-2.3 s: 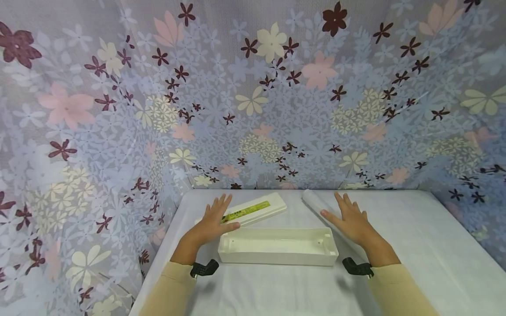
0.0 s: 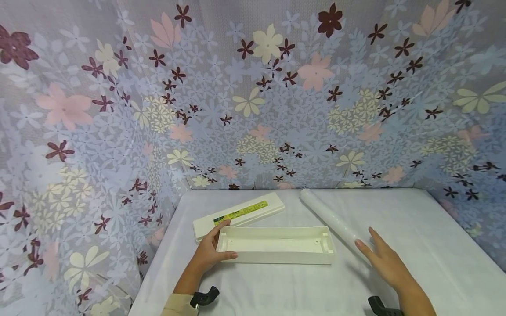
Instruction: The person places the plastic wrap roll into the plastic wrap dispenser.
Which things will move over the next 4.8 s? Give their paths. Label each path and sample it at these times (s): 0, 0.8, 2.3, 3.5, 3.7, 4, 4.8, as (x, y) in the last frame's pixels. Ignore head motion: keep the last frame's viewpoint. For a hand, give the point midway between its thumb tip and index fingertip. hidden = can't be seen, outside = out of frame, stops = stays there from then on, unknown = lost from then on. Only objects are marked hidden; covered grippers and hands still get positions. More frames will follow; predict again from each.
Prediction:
white plastic wrap roll: (334, 222) (337, 224) (336, 223) (343, 220) (344, 219) (344, 218) (343, 213)

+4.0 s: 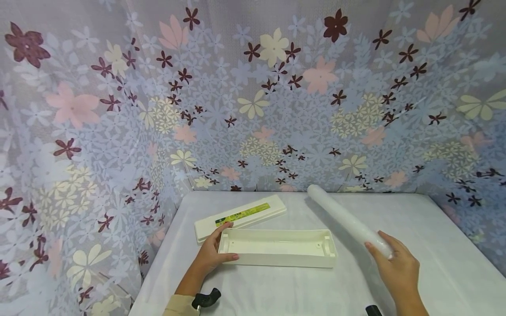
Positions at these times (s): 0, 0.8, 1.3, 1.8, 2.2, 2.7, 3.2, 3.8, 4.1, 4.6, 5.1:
white plastic wrap roll: (349, 220) (348, 215) (347, 212) (345, 209) (343, 208) (337, 208) (328, 211) (317, 216) (312, 220) (303, 226) (290, 232)
right hand: (379, 237) (379, 230) (379, 226) (378, 222) (375, 221) (372, 219) (364, 219) (355, 220) (349, 222) (340, 224) (330, 227)

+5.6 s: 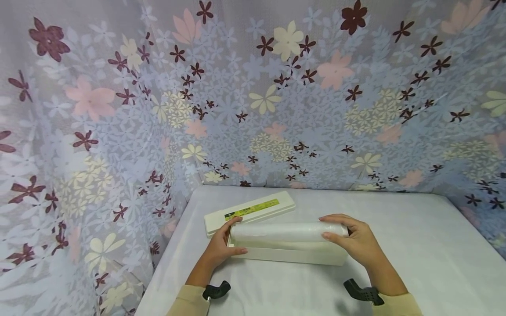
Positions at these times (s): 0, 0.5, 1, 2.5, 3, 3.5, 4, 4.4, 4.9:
white plastic wrap roll: (289, 232) (287, 234) (287, 236) (285, 239) stops
right hand: (328, 225) (325, 226) (325, 229) (322, 239) stops

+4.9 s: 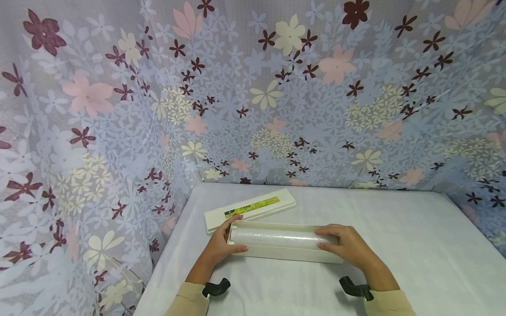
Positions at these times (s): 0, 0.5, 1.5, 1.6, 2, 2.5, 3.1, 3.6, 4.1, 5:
right hand: (321, 237) (321, 237) (324, 240) (325, 240) (328, 239) (331, 238) (332, 237) (335, 237) (338, 237) (341, 236)

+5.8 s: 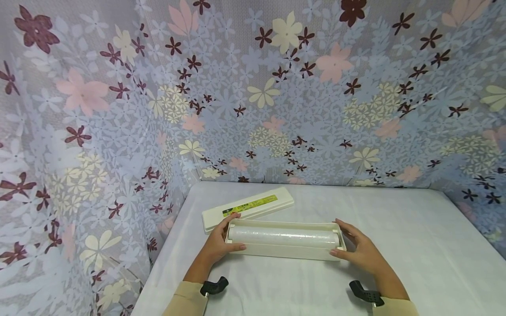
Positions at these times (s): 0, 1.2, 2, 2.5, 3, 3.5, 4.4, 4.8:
left hand: (249, 227) (249, 228) (229, 215) (224, 213) (222, 206) (226, 209) (230, 215) (229, 215)

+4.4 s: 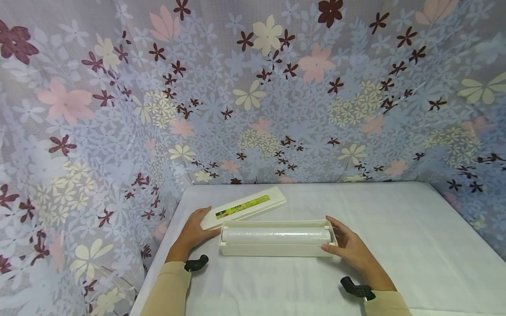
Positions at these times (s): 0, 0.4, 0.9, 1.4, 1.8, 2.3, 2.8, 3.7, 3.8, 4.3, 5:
white dispenser lid with green label: (241, 207) (241, 207) (240, 207) (238, 203) (242, 203) (241, 202) (239, 197) (243, 194) (244, 194) (250, 195) (258, 198)
left hand: (224, 217) (222, 217) (222, 216) (220, 215) (223, 213) (222, 211) (219, 207) (221, 203) (222, 202) (225, 203) (230, 204)

